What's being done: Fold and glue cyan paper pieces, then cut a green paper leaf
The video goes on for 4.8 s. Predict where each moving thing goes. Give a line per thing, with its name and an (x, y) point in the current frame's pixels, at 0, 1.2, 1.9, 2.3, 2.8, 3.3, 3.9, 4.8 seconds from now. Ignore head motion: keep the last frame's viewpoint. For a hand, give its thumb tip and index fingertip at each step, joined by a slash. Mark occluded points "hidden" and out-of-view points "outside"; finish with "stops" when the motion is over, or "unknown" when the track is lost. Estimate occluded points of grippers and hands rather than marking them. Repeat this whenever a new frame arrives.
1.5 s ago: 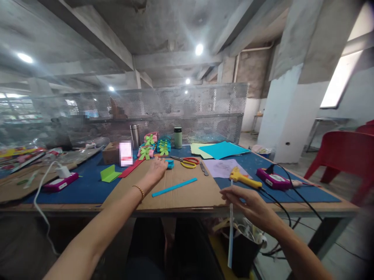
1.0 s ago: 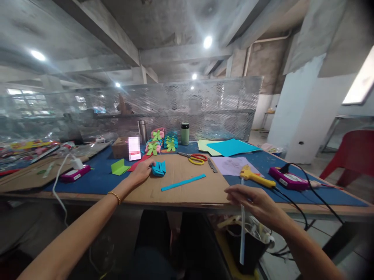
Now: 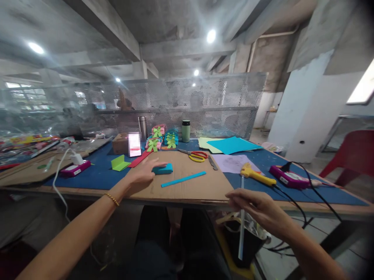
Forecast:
yellow hot glue gun: (256, 176) (256, 176) (256, 176) (256, 176) (250, 175) (252, 170) (184, 175) (174, 175)
right hand: (232, 197)/(225, 199) (169, 177)/(158, 170) (170, 180)/(158, 177) (230, 169)/(222, 161) (258, 178)/(257, 176) (255, 175)/(258, 178) (188, 178)/(189, 188) (174, 178)/(179, 187)

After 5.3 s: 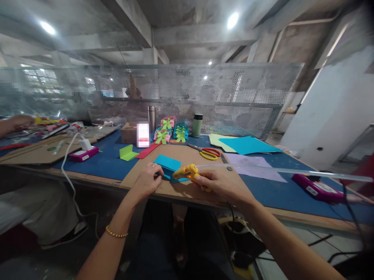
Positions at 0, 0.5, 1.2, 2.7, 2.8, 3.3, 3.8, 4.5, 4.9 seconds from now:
yellow hot glue gun: (189, 172) (189, 172) (190, 172) (190, 172) (188, 172) (191, 170) (241, 158) (265, 169) (257, 168)
right hand: (191, 176)/(196, 187) (193, 177)/(199, 188) (193, 177)/(201, 189) (193, 177)/(201, 189) (192, 177)/(198, 188) (195, 175)/(202, 187) (248, 163)/(237, 171) (273, 174)/(273, 176) (259, 168)/(263, 167)

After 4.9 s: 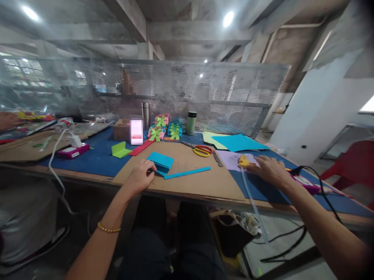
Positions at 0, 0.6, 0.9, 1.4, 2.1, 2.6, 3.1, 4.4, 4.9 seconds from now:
cyan paper strip: (188, 173) (178, 175) (180, 174) (184, 170) (179, 175) (175, 176) (175, 177) (165, 174) (162, 175)
yellow hot glue gun: (246, 163) (253, 166) stops
right hand: (248, 163)/(252, 163) (184, 171)/(181, 172) (187, 176)/(187, 174) (194, 172)/(191, 172) (184, 177)/(182, 178) (184, 182)/(178, 181) (184, 183)/(178, 183) (173, 178)/(171, 181) (171, 178)/(166, 180)

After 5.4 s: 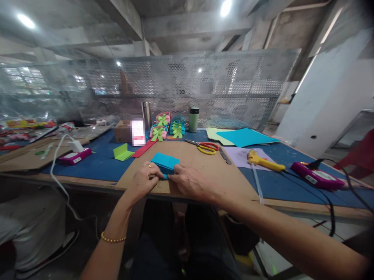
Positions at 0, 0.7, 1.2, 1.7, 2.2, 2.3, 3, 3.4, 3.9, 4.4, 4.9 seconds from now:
right hand: (173, 180)/(169, 181) (173, 181)/(171, 182) (177, 180)/(172, 180) (179, 180)/(170, 181) stops

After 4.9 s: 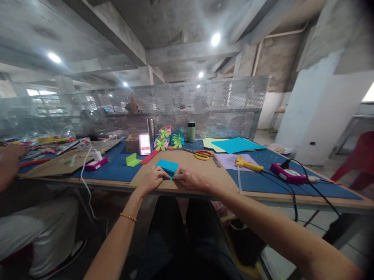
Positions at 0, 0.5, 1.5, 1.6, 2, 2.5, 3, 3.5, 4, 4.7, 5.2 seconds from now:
cyan paper strip: (171, 178) (172, 177) (172, 178) (172, 178) (172, 178) (172, 178) (172, 178) (190, 186) (190, 186) (185, 181) (189, 177)
left hand: (160, 177)/(169, 177) (160, 177)/(170, 177) (160, 178)/(170, 177) (160, 178)/(170, 177) (161, 177)/(170, 177) (161, 177)/(171, 177) (160, 178)/(170, 178) (162, 178)/(169, 180) (162, 178)/(169, 179) (161, 177)/(169, 178) (167, 172)/(170, 173)
right hand: (180, 180)/(172, 182) (180, 180)/(172, 181) (180, 180)/(173, 181) (180, 180)/(173, 181) (181, 180)/(173, 181) (180, 179)/(173, 180) (180, 180)/(173, 181) (245, 161)/(246, 163) (255, 164)/(256, 166) (187, 183)/(190, 185) (191, 186)/(188, 182)

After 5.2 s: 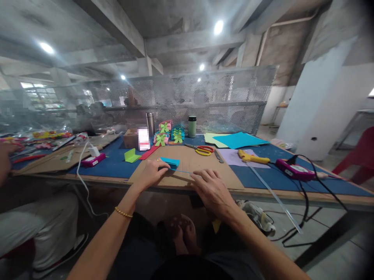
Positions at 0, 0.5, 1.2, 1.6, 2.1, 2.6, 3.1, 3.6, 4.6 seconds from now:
folded cyan paper: (170, 163) (184, 182) (196, 214) (195, 220) (194, 223) (193, 226) (189, 208) (189, 206) (190, 203)
cyan paper strip: (191, 173) (207, 135) (227, 166) (217, 170) (215, 176) (217, 189) (201, 242) (199, 236) (188, 232)
left hand: (167, 168)/(171, 169) (181, 166)/(182, 166) (200, 189)/(199, 184) (201, 199)/(198, 196) (201, 203)/(195, 207) (197, 201)/(191, 207) (190, 190)/(187, 198) (189, 188)/(186, 196) (190, 186)/(189, 194)
right hand: (193, 184)/(190, 179) (222, 169)/(213, 164) (205, 190)/(205, 195) (201, 195)/(203, 201) (210, 183)/(209, 189) (205, 197)/(201, 197) (199, 208)/(189, 204) (198, 212)/(187, 202) (195, 214)/(186, 199)

